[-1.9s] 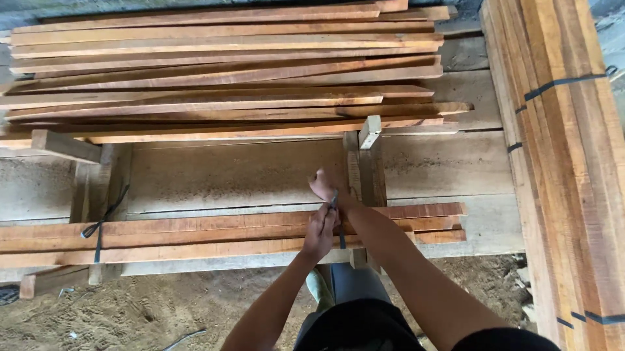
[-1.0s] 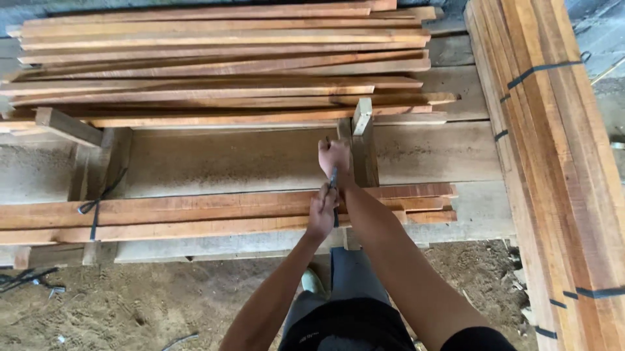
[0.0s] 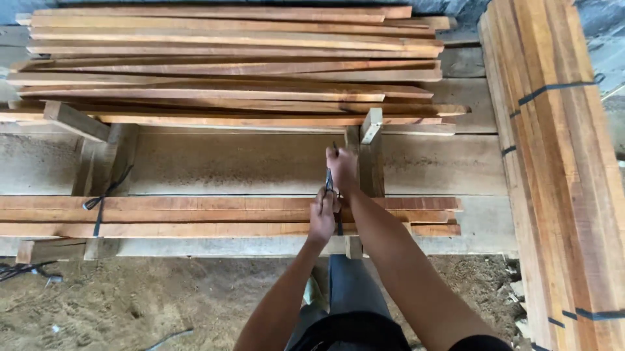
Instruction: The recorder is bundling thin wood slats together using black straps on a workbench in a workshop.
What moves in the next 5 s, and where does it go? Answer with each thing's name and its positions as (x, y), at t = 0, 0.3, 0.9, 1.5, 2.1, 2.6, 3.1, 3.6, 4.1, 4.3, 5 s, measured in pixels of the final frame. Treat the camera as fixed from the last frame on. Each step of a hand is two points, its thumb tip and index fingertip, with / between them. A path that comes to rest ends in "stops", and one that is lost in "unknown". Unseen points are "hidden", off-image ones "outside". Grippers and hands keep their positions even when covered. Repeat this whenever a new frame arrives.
left hand: (328, 192)/(334, 205) (333, 196)/(335, 210) (330, 190)/(340, 201) (336, 201)/(342, 211) (331, 191)/(341, 198) (330, 195)/(337, 207) (330, 193)/(337, 205) (326, 187)/(336, 199) (328, 183)/(333, 197) (337, 183)/(335, 195) (332, 171)/(337, 184)
right hand: (327, 150)/(331, 163) (320, 156)/(329, 167) (315, 168)/(320, 174) (316, 156)/(326, 166) (311, 162)/(319, 171) (316, 157)/(324, 168) (312, 159)/(321, 171) (305, 167)/(312, 172) (339, 143)/(344, 158) (359, 156)/(353, 162) (350, 214)/(342, 209)

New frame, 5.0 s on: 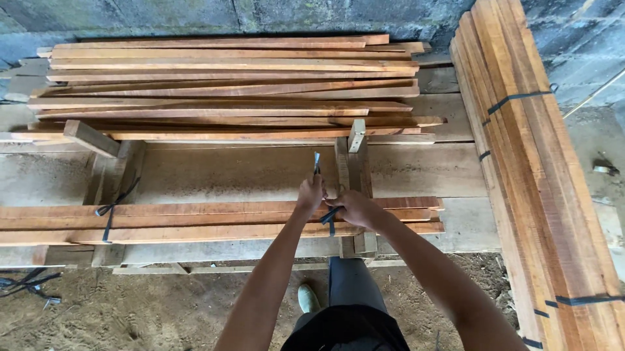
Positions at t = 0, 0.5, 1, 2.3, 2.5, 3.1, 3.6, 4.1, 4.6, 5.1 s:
left hand: (321, 176)/(326, 188) (326, 188)/(324, 202) (330, 188)/(327, 195) (331, 191)/(327, 192) (333, 192)/(322, 194) (326, 197)/(317, 188) (327, 199)/(322, 202) (322, 194)/(310, 185) (325, 196)/(324, 192) (333, 199)/(324, 196)
right hand: (337, 214)/(330, 210) (337, 204)/(329, 200) (340, 189)/(338, 190) (329, 196)/(328, 188) (333, 196)/(327, 189) (330, 194)/(329, 196) (330, 201)/(328, 197) (327, 195)/(331, 194) stops

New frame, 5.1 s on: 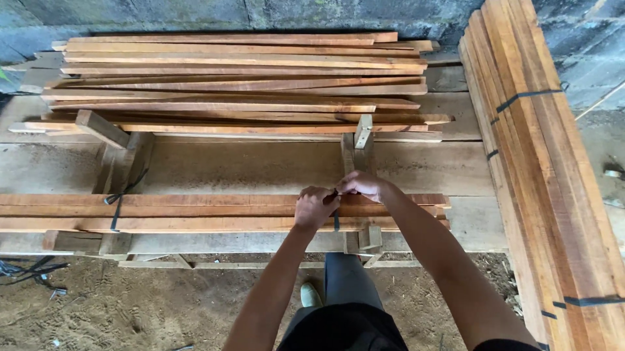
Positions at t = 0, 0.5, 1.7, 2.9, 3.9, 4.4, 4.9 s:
strapped bundle of thin wood slats: (219, 213) (219, 213) (219, 213) (219, 213) (225, 209) (214, 213) (204, 211)
black tying strap: (335, 208) (336, 209) (335, 209) (335, 206) (358, 199) stops
left hand: (339, 197)/(331, 193) (339, 198)/(332, 195) (331, 199)/(330, 199) (323, 188)/(324, 192) (300, 194)/(284, 182) (303, 215)/(287, 193) (278, 230)/(277, 201)
right hand: (338, 191)/(336, 192) (336, 189)/(339, 191) (335, 188)/(337, 187) (330, 167)/(338, 170) (315, 201)/(326, 187) (314, 202)/(322, 186) (293, 199)/(317, 185)

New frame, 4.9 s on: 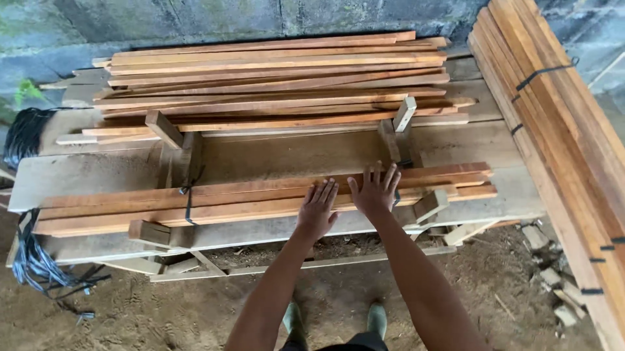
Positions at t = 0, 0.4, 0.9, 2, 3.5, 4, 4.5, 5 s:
strapped bundle of thin wood slats: (271, 199) (270, 203) (275, 200) (278, 184) (280, 177) (284, 176) (279, 179) (287, 177)
black tying strap: (399, 191) (399, 191) (399, 191) (405, 167) (405, 163) (402, 166) (390, 164) (384, 169)
left hand: (337, 214)/(336, 184) (280, 221)/(279, 181) (249, 224)/(241, 183) (240, 184)/(235, 171) (265, 191)/(258, 166) (289, 190)/(278, 163) (331, 188)/(328, 160) (337, 189)/(330, 159)
right hand: (350, 182)/(368, 168) (277, 214)/(288, 183) (339, 218)/(338, 172) (334, 185)/(342, 165) (343, 184)/(344, 157) (342, 185)/(345, 158) (355, 183)/(340, 153) (438, 176)/(437, 149)

